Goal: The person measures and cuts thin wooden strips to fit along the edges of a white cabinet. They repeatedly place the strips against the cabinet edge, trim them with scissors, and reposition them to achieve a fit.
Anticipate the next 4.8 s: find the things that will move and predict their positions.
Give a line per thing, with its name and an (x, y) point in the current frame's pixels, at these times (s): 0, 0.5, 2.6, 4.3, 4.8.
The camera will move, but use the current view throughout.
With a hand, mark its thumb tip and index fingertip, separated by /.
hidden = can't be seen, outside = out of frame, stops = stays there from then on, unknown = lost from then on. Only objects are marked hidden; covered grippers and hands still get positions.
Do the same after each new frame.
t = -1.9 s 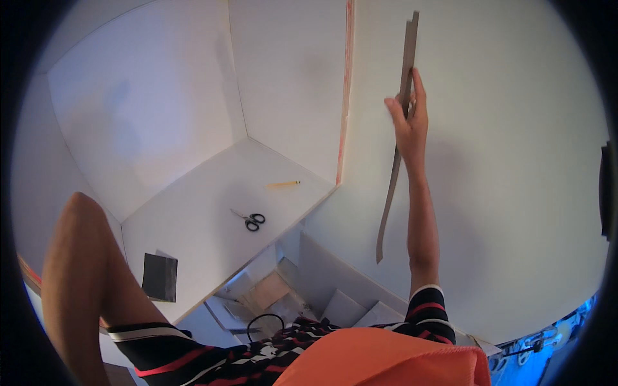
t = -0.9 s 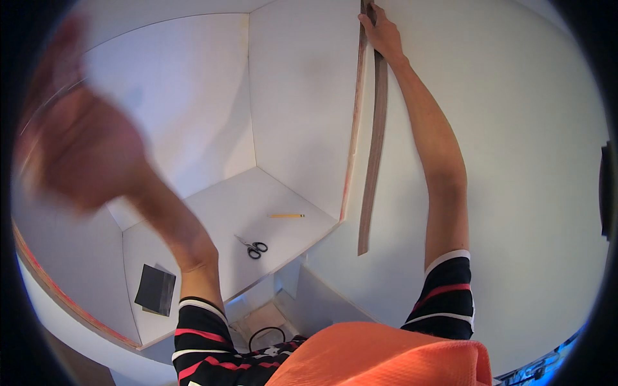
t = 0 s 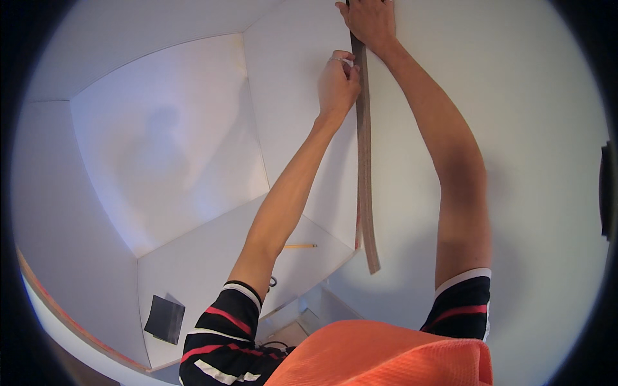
long thin wood-grain strip: (363, 101) (356, 112) (323, 123) (370, 214) (354, 225)
left hand: (359, 68)/(351, 60) (350, 61)/(345, 56) (312, 24)/(309, 19) unknown
right hand: (344, 4)/outside outside (306, 2)/(308, 1) (362, 158)/(361, 142) (354, 249)/(357, 234)

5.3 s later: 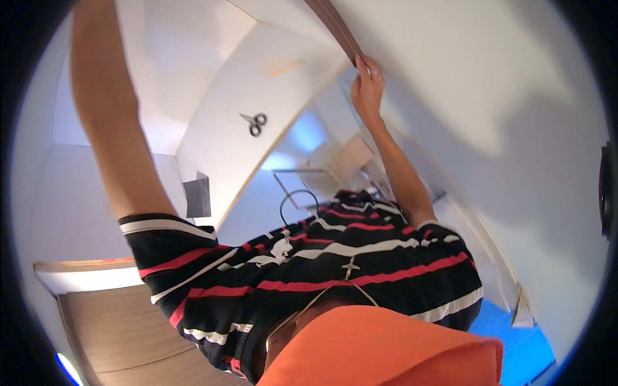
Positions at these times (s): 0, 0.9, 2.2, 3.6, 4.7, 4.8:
long thin wood-grain strip: (323, 12) outside outside (380, 192) (294, 176) (291, 175)
right hand: (361, 79)/(359, 57) (352, 79)/(358, 59) (366, 92)/(373, 75) (417, 196)/(418, 193) (294, 120)/(294, 113) (281, 116)/(282, 106)

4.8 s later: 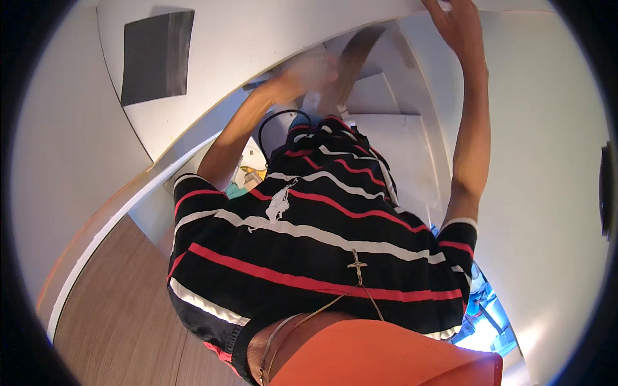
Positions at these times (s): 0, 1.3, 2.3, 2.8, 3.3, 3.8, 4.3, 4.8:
long thin wood-grain strip: (354, 58) (439, 115) (447, 121) (449, 127) stops
black-handled scissors: hidden (435, 143) (406, 151) (407, 154) (411, 154) stops
left hand: (333, 78)/(336, 76) (434, 114)/(433, 110) (440, 130)/(437, 126) (440, 136)/(437, 132) stops
right hand: outside (424, 140)/(430, 136) (400, 164)/(401, 155) (401, 165)/(406, 159) (407, 167)/(411, 161) (407, 166)/(411, 164) stops

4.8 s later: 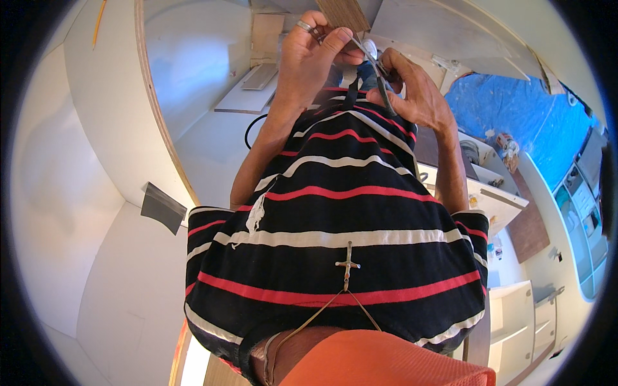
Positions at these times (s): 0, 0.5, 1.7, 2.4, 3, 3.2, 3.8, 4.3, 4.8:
long thin wood-grain strip: (343, 12) (340, 13) outside outside outside outside outside (356, 2) (358, 1)
black-handled scissors: (377, 70) (375, 71) (384, 63) (383, 60) (380, 60) (380, 60) (405, 56) (391, 67) (396, 71)
left hand: (347, 32)/(342, 33) (341, 32)/(340, 29) (359, 27)/(354, 24) (359, 28)/(357, 24) (357, 31)/(355, 27) (358, 30)/(358, 27) (363, 30)/(358, 28) (368, 34)/(367, 30) (370, 32)/(366, 30)
right hand: (368, 95)/(388, 75) (367, 93)/(390, 79) (386, 85)/(397, 72) (388, 82)/(397, 68) (384, 82)/(396, 70) (383, 82)/(394, 69) (403, 80)/(386, 71) (385, 90)/(396, 73) (392, 94)/(396, 75)

